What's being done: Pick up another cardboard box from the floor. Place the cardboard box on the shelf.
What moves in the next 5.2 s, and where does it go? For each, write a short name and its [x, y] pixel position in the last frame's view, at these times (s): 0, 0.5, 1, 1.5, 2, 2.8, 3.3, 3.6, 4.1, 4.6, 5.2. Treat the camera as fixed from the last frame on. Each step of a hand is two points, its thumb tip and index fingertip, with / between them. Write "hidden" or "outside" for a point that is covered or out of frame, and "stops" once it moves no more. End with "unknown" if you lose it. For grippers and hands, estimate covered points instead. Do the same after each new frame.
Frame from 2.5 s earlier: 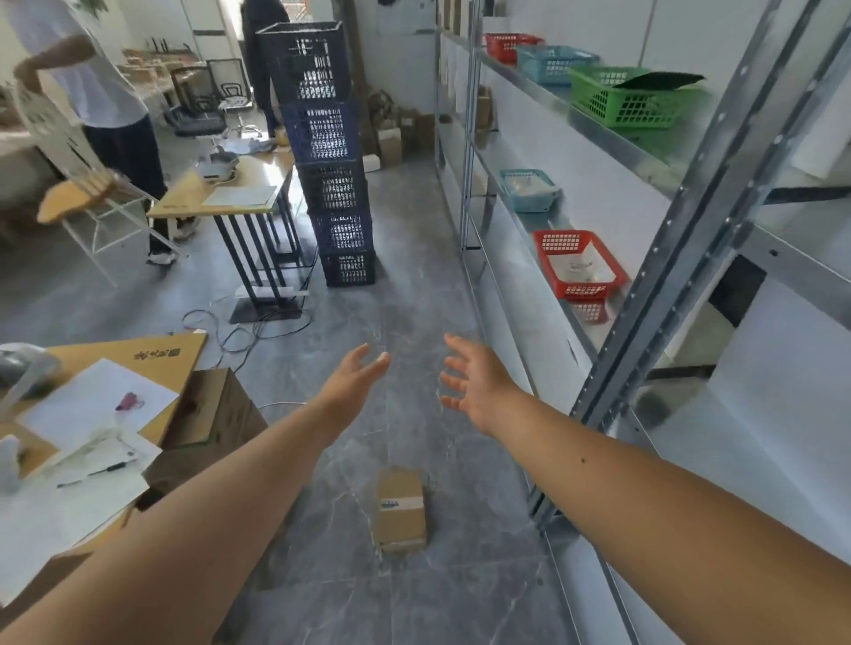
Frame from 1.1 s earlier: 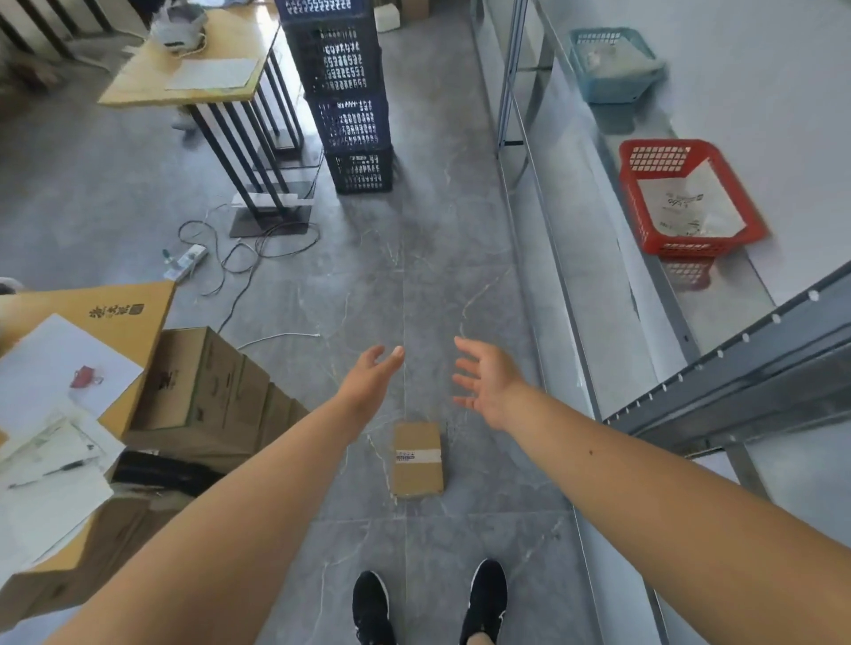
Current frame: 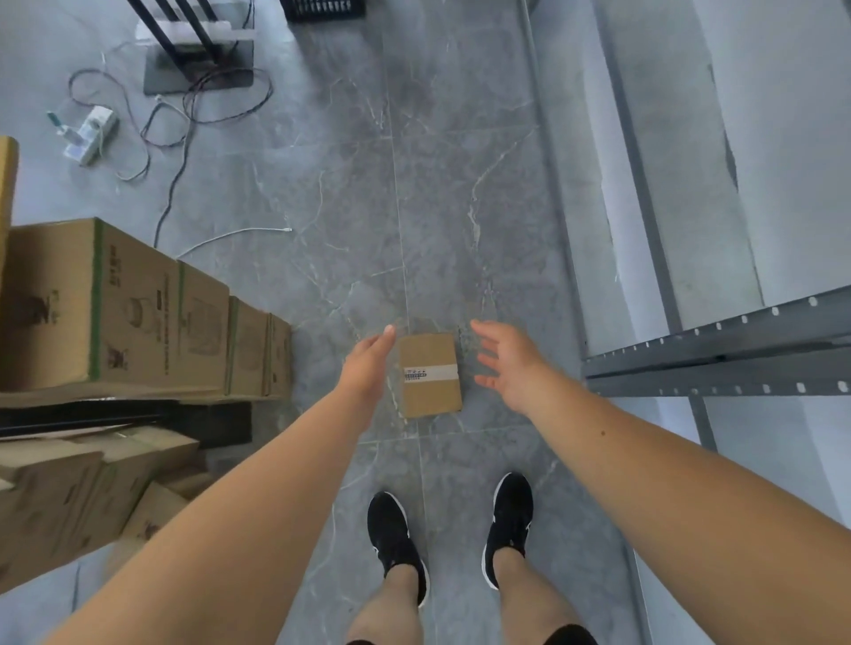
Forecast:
small taped cardboard box: [431, 375] [431, 375] [431, 375] [429, 375] [431, 378] [438, 365] [426, 345] [410, 300] [331, 29] hidden hidden
left hand: [390, 326]/[380, 338] [392, 350]/[382, 361] [399, 361]/[391, 369] [406, 360]/[396, 366] [411, 362]/[410, 371] [385, 339]/[401, 354] [337, 309]/[377, 329] [275, 247]/[344, 282] outside unknown
right hand: [468, 324]/[477, 327] [452, 357]/[464, 356] [451, 368]/[466, 367] [441, 367]/[445, 364] [447, 379]/[449, 370] [471, 359]/[472, 354] [485, 338]/[488, 342] [497, 282]/[513, 253] unknown

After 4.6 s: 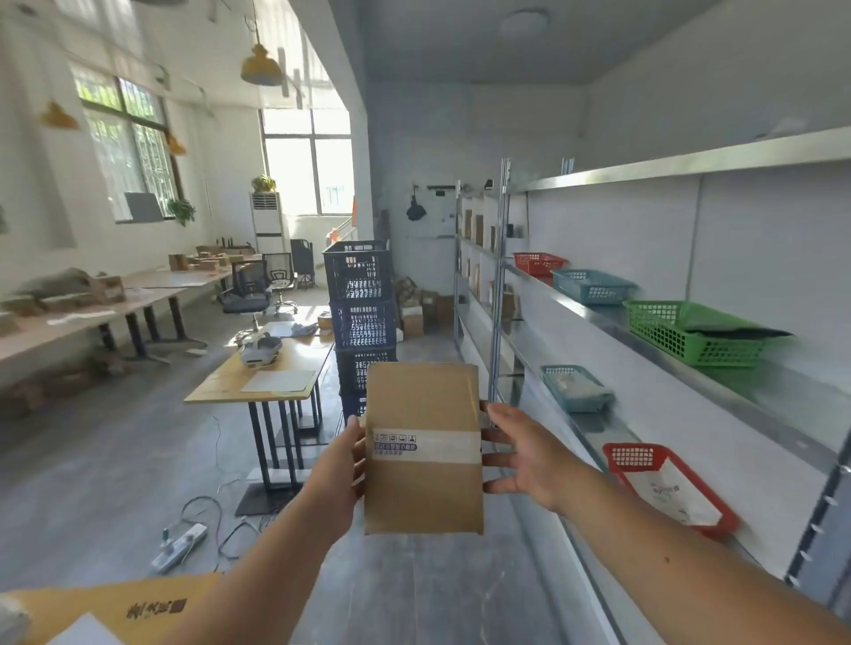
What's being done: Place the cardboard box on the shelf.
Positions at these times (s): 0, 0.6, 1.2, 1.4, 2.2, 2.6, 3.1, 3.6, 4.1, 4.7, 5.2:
small taped cardboard box: [424, 448] [430, 367] [434, 333] [437, 327] [469, 328] [476, 335] [468, 323] [481, 322] [481, 340] [480, 331] [477, 315]
left hand: [357, 422]/[386, 434] [334, 335]/[377, 364] [346, 293]/[391, 317] [351, 291]/[396, 314] [388, 300]/[402, 324] [406, 320]/[417, 315] [395, 292]/[418, 295] [421, 316]/[420, 304] [435, 369]/[408, 299] [431, 304]/[406, 266] [383, 250]/[394, 277]
right hand: [489, 406]/[475, 409] [525, 308]/[484, 340] [528, 276]/[489, 306] [531, 275]/[493, 302] [544, 269]/[500, 322] [525, 283]/[500, 320] [513, 301]/[501, 308] [523, 323]/[510, 297] [526, 351]/[511, 314] [529, 339]/[517, 308] [530, 319]/[535, 296]

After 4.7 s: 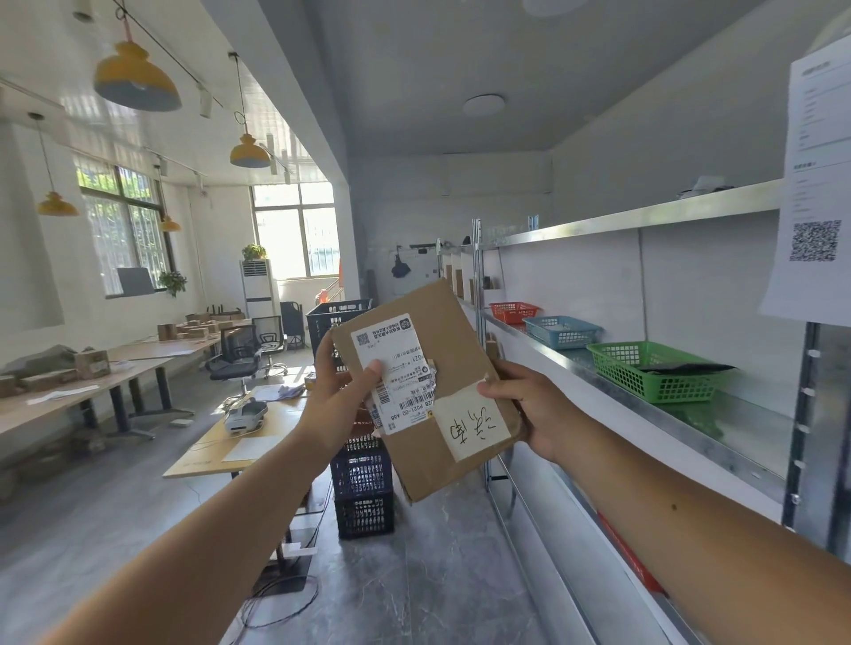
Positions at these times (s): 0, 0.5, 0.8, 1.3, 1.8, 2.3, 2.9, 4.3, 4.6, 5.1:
small taped cardboard box: [428, 388] [426, 373] [417, 362] [412, 338] [438, 354] [451, 363] [446, 342] [417, 356] [428, 367] [530, 382]
left hand: [380, 366]/[357, 332] [335, 320]/[348, 342] [325, 328]/[343, 347] [330, 360]/[355, 356] [371, 388]/[369, 354] [368, 387]/[371, 342] [375, 344]/[380, 361] [357, 355]/[359, 340] [368, 358]/[393, 355] [455, 350]/[497, 372]
right hand: [476, 392]/[464, 364] [477, 373]/[482, 351] [477, 345]/[504, 341] [452, 356]/[461, 333] [492, 358]/[495, 333] [503, 351]/[512, 326] [473, 329]/[474, 325] [472, 325]/[454, 345] [484, 344]/[472, 359] [614, 363]/[591, 379]

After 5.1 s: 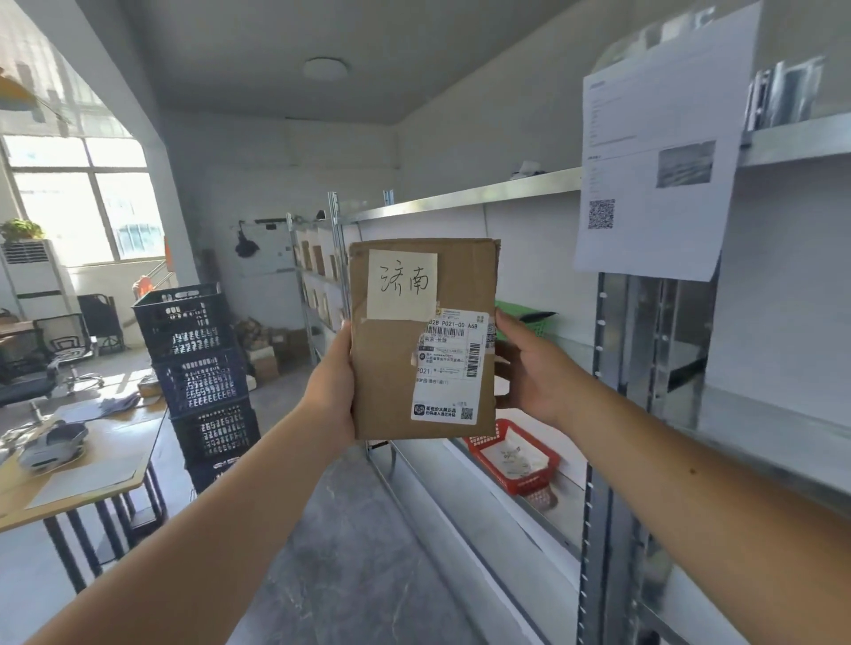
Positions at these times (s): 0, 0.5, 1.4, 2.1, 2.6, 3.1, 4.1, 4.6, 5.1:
small taped cardboard box: [424, 339] [604, 359] outside hidden hidden hidden hidden hidden hidden
left hand: [353, 319]/[394, 335] [529, 333]/[554, 349] outside unknown
right hand: [489, 314]/[472, 331] [701, 330]/[651, 349] outside unknown

